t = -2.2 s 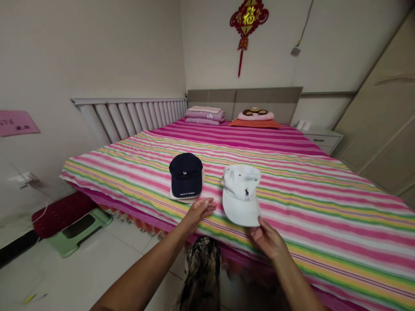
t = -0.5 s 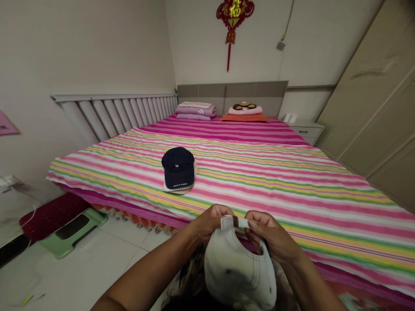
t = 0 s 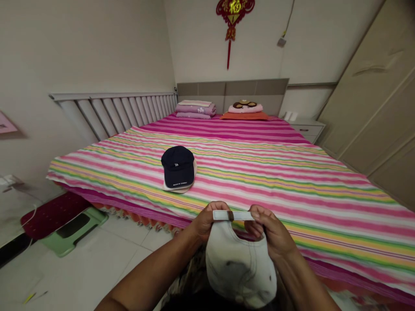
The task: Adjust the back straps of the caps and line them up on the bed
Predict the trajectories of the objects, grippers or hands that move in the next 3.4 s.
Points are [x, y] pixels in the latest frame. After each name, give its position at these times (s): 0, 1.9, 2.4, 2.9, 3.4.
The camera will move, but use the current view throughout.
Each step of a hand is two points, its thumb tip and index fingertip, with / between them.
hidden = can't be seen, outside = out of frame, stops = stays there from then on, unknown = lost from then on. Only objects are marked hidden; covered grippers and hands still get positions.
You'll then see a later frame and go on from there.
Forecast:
white baseball cap: [240, 263] [176, 147] [176, 157] [175, 165] [189, 165]
navy cap nested on a beige cap: [178, 168] [178, 168] [178, 168] [189, 163] [203, 162]
left hand: [226, 213]/[226, 216] [168, 145]/[168, 147] unknown
right hand: [254, 210]/[261, 222] [236, 213]/[236, 213] [209, 197]/[209, 200] [189, 176]/[188, 179] [204, 176]/[203, 182]

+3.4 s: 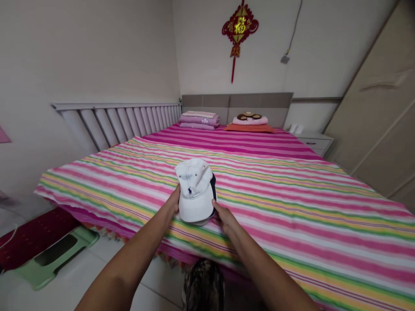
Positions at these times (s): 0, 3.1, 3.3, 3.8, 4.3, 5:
navy cap nested on a beige cap: [213, 187] [223, 200] stops
left hand: [185, 180]/[197, 186] [234, 295]/outside [233, 260]/[235, 273] [227, 243]/[217, 273] [212, 234]/[211, 242] [193, 219]/[193, 223]
right hand: [212, 200]/[210, 206] outside [279, 294]/outside [397, 307]/outside [268, 301]/[275, 310] outside

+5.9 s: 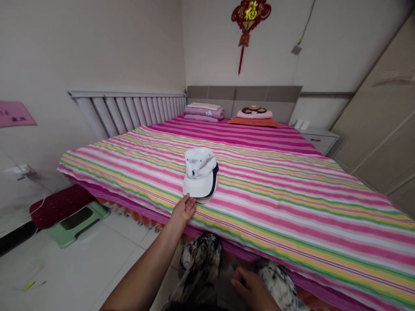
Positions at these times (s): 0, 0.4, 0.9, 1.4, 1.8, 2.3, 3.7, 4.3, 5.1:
white baseball cap: [199, 172] [199, 169] [193, 161] [239, 232] [239, 250] [237, 258] [244, 278] [245, 287] [245, 290]
left hand: [189, 195]/[189, 197] [189, 188]/[188, 185] [192, 193]/[190, 184] [217, 270]/[225, 253] [208, 235]/[215, 227] [218, 236]/[225, 222] [233, 225]/[234, 221] [239, 234]/[242, 235] [241, 238]/[242, 240]
right hand: [234, 280]/[238, 287] [234, 283]/[238, 288] [229, 281]/[238, 288] [259, 234]/[251, 219] [260, 244]/[250, 228] [270, 280]/[249, 248] [282, 269]/[275, 267] [282, 251]/[280, 260] [265, 248]/[266, 257]

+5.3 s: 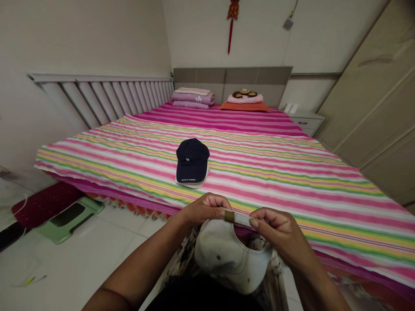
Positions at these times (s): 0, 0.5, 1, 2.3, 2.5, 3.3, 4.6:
left hand: [228, 212]/[229, 216] [229, 212]/[230, 215] [231, 212]/[231, 215] [233, 212]/[233, 215] [232, 212]/[233, 215] [237, 215]/[235, 216] [237, 224]/[237, 212]

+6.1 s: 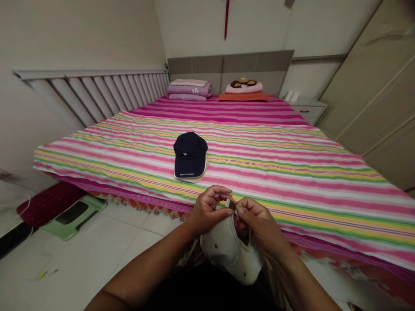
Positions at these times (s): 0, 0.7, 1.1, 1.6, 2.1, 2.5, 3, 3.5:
white baseball cap: [231, 249] [235, 253] [239, 252] [239, 254] [239, 256] [242, 254] stops
left hand: [234, 214]/[230, 194] [245, 218]/[240, 201] [249, 213]/[241, 202] [249, 216]/[245, 205] [244, 207]/[240, 203] [241, 203]/[241, 207] [244, 208]/[246, 204] [244, 214]/[239, 218]
right hand: [239, 204]/[240, 214] [249, 202]/[249, 218] [252, 206]/[250, 217] [251, 210]/[251, 221] [238, 219]/[240, 204] [248, 218]/[245, 213] [248, 219]/[250, 220] [261, 221]/[263, 242]

